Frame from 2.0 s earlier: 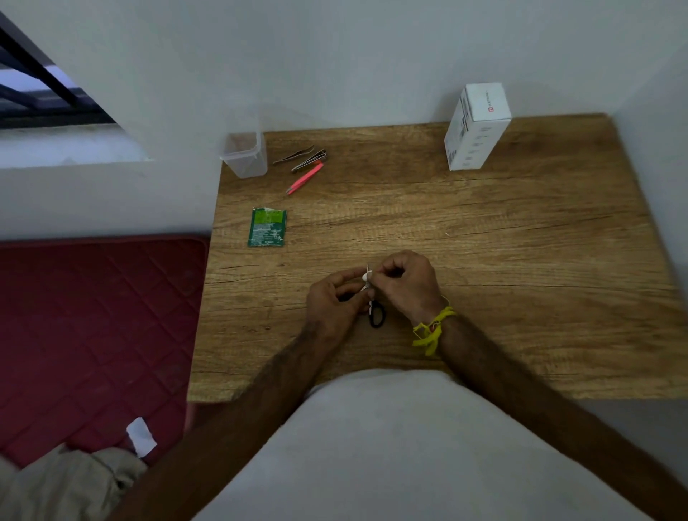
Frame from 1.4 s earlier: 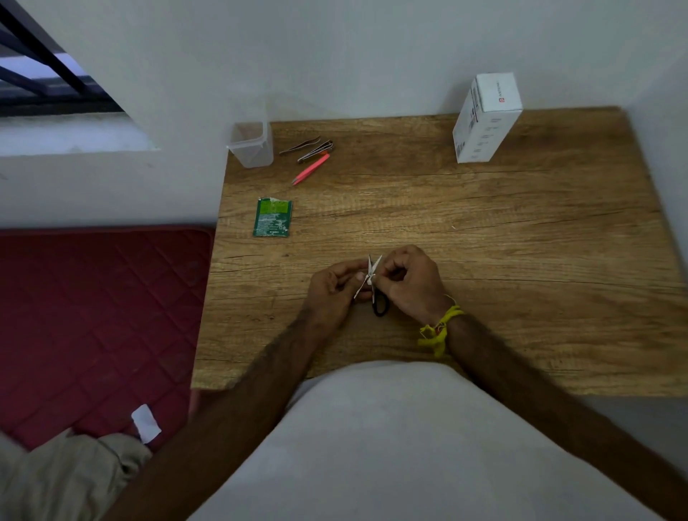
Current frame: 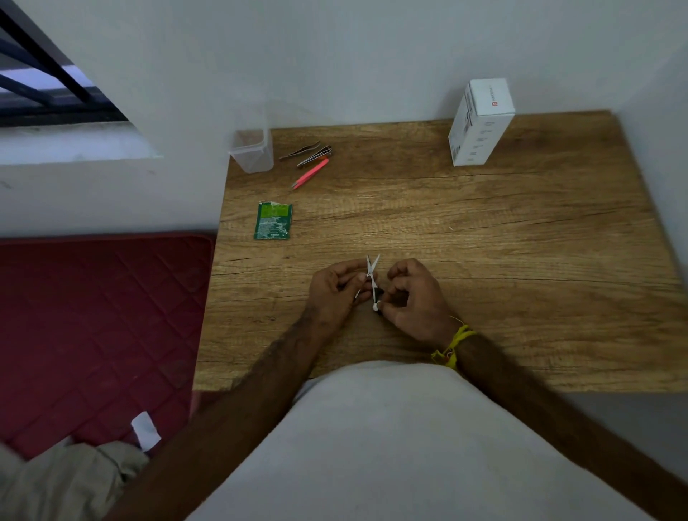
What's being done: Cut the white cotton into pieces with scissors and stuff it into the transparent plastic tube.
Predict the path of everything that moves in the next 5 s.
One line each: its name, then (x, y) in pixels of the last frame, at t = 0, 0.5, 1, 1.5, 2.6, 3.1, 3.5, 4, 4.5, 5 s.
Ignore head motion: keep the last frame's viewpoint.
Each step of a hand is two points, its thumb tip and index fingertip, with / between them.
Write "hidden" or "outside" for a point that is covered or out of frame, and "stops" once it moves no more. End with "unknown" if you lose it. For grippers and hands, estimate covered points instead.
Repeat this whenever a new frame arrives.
small black-handled scissors: (371, 283) (372, 285) (371, 285) (372, 285) (372, 287) (372, 287) (371, 286) (370, 272) (370, 267) (370, 276)
small white cotton piece: (376, 307) (391, 305) (387, 300) (381, 293) (371, 271) (374, 261) (381, 247) (380, 274) (381, 262) (371, 273)
left hand: (362, 279)/(366, 265) (362, 278)/(365, 265) (362, 279)/(363, 266) (364, 282)/(366, 266) (365, 285)/(367, 269) (363, 285)/(366, 267) (363, 283)/(363, 264) (365, 275)/(362, 256) (362, 260)/(355, 257) (362, 264)/(358, 263)
right hand: (380, 307)/(385, 305) (394, 307)/(398, 308) (389, 302)/(392, 301) (384, 297)/(387, 295) (377, 271)/(380, 273) (375, 261)/(380, 267) (383, 248)/(386, 257) (383, 276)/(384, 280) (388, 268)/(388, 268) (377, 279)/(380, 277)

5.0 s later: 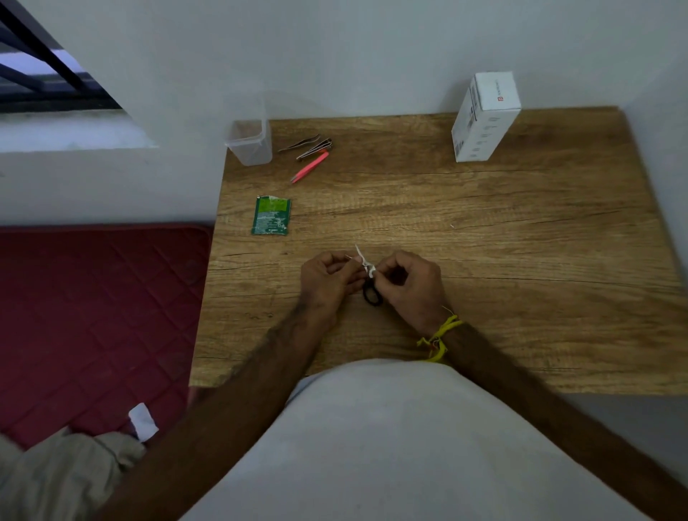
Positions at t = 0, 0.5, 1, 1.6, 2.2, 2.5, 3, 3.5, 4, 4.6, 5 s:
small white cotton piece: (371, 271) (364, 268) (364, 268) (366, 281) (363, 285) (366, 288) (368, 300) (378, 294) (378, 288) (377, 281) (369, 275)
left hand: (361, 262)/(358, 260) (360, 262)/(357, 262) (358, 263)/(356, 264) (358, 261)/(353, 263) (358, 263)/(356, 264) (358, 262)/(355, 264) (357, 262)/(355, 265) (356, 262)/(352, 265) (349, 259)/(348, 262) stops
right hand: (377, 277)/(379, 275) (372, 271)/(371, 270) (372, 270)/(371, 270) (370, 286)/(373, 282) (367, 288)/(369, 285) (369, 291)/(372, 290) (374, 302)/(375, 301) (384, 297)/(387, 292) (375, 293)/(375, 294) (379, 282)/(381, 282) (375, 280)/(375, 283)

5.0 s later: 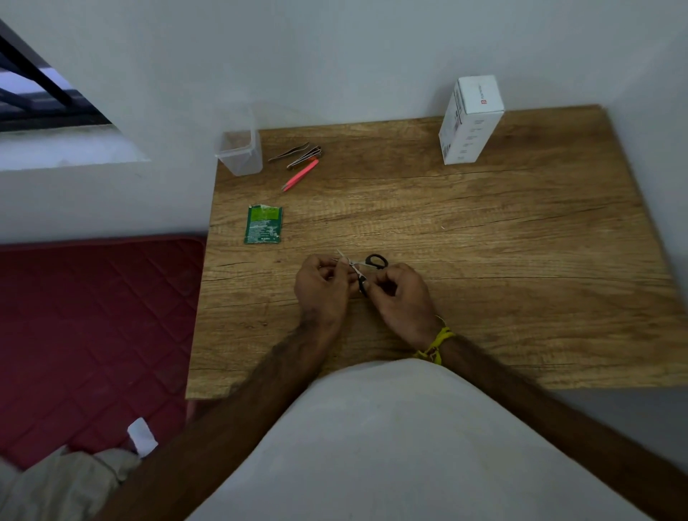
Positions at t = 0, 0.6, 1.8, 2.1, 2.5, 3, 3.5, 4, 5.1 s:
small black-handled scissors: (360, 270) (360, 276) (362, 279) (361, 278) (361, 275) (354, 276) (355, 274) (350, 268) (325, 267)
small white cotton piece: (362, 279) (387, 273) (380, 277) hidden hidden hidden (377, 269) (373, 261) (360, 247)
left hand: (341, 260)/(338, 263) (346, 261)/(342, 265) (350, 264)/(347, 266) (348, 264)/(344, 268) (352, 261)/(348, 263) (341, 262)/(338, 265) (344, 263)/(341, 264) (344, 269)/(334, 261) (321, 259)/(317, 252)
right hand: (369, 285)/(369, 287) (395, 272)/(395, 271) (384, 277)/(384, 279) (383, 281)/(387, 277) (392, 283)/(379, 274) (382, 281)/(381, 283) (382, 262)/(381, 269) (378, 259)/(375, 262) (365, 241)/(364, 245)

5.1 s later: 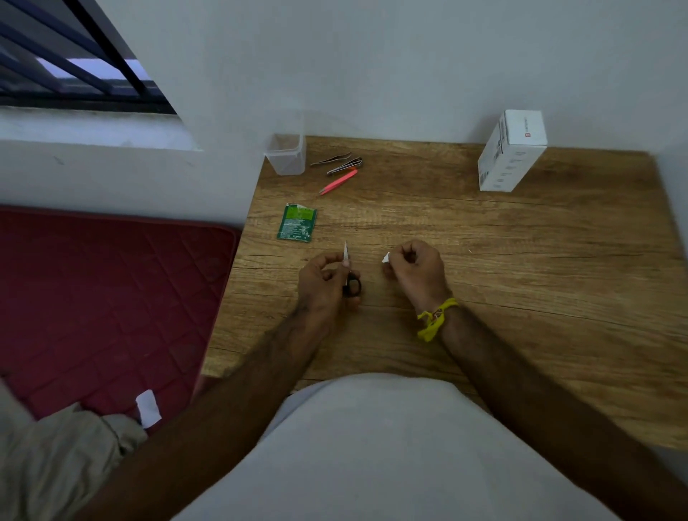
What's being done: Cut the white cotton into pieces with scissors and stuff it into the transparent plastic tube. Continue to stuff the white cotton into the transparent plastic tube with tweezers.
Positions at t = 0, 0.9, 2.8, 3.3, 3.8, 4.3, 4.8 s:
small black-handled scissors: (348, 273) hidden (287, 159) stops
small white cotton piece: (386, 258) (374, 199) (387, 196) (420, 249) (411, 264) (391, 263) (380, 267)
silver metal tweezers: (331, 160) (331, 160) (345, 179) (372, 244) (377, 273) (383, 283) (383, 288)
left hand: (347, 263)/(343, 257) (282, 139)/(275, 126) (340, 203)/(345, 199) (374, 259)/(384, 254) (380, 288)/(373, 265) (388, 297)/(380, 278) (386, 303)/(383, 281)
right hand: (391, 253)/(390, 256) (378, 199)/(381, 200) (398, 197)/(397, 189) (419, 253)/(422, 244) (410, 272)/(413, 260) (397, 269)/(397, 265) (392, 274)/(389, 266)

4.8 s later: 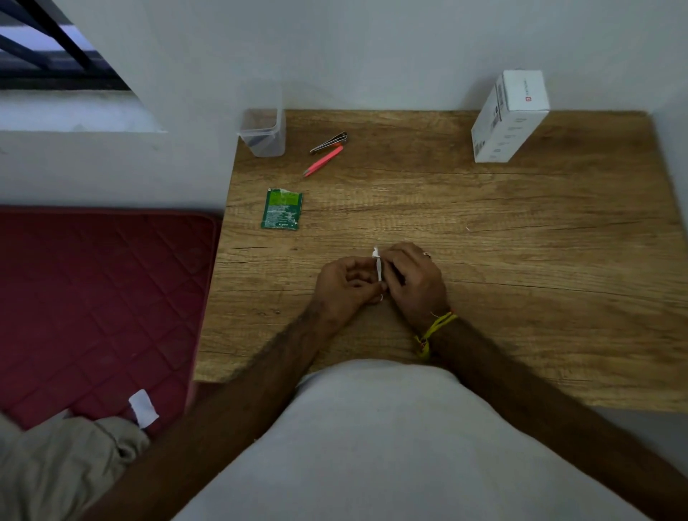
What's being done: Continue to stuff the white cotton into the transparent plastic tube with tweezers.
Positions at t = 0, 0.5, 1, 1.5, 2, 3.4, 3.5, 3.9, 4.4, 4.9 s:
small white cotton piece: (375, 252) (374, 254) (374, 250) (378, 257) (380, 266) (381, 274) (383, 274) (381, 278) (379, 283) (381, 292)
left hand: (384, 290)/(379, 267) (383, 289)/(378, 267) (385, 290)/(380, 269) (385, 290)/(380, 271) (386, 290)/(381, 270) (387, 293)/(381, 269) (388, 292)/(381, 268) (385, 293)/(377, 268) (378, 264)/(375, 267) (377, 264)/(372, 266)
right hand: (389, 260)/(385, 251) (389, 260)/(386, 249) (390, 256)/(387, 245) (395, 263)/(389, 251) (395, 270)/(390, 258) (392, 278)/(388, 267) (395, 277)/(390, 267) (390, 284)/(387, 272) (392, 287)/(387, 276) (391, 294)/(388, 286)

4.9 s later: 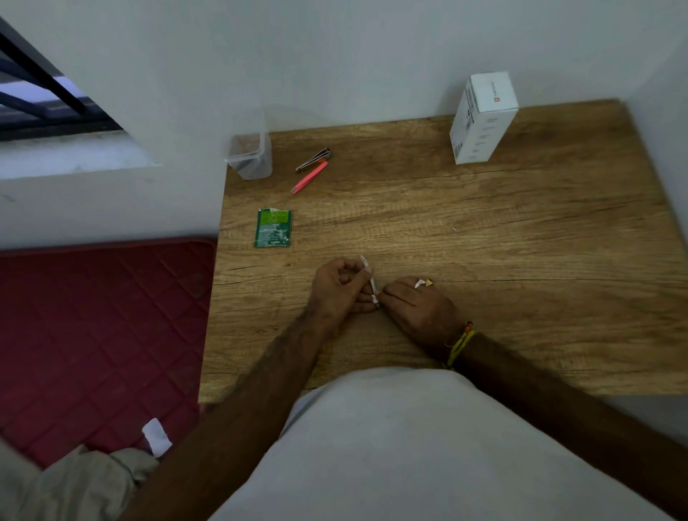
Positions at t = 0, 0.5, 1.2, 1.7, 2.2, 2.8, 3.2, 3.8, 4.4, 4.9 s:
small white cotton piece: (375, 299) (375, 308) (383, 261) (394, 254) (377, 270) (377, 271) (379, 271) (383, 287) (388, 290) (386, 295)
silver metal tweezers: (372, 281) (371, 283) (384, 289) (385, 291) stops
left hand: (369, 271)/(365, 274) (369, 270)/(364, 273) (380, 283)/(388, 274) (377, 285)/(383, 280) (377, 291)/(383, 284) (378, 288)/(384, 280) (378, 289)/(383, 282) (383, 288)/(382, 285) stops
right hand: (385, 299)/(382, 292) (386, 309)/(383, 300) (393, 268)/(390, 261) (404, 262)/(401, 255) (390, 273)/(390, 267) (393, 274)/(391, 268) (395, 282)/(392, 270) (396, 288)/(391, 279) (400, 295)/(397, 283) (400, 300)/(396, 289)

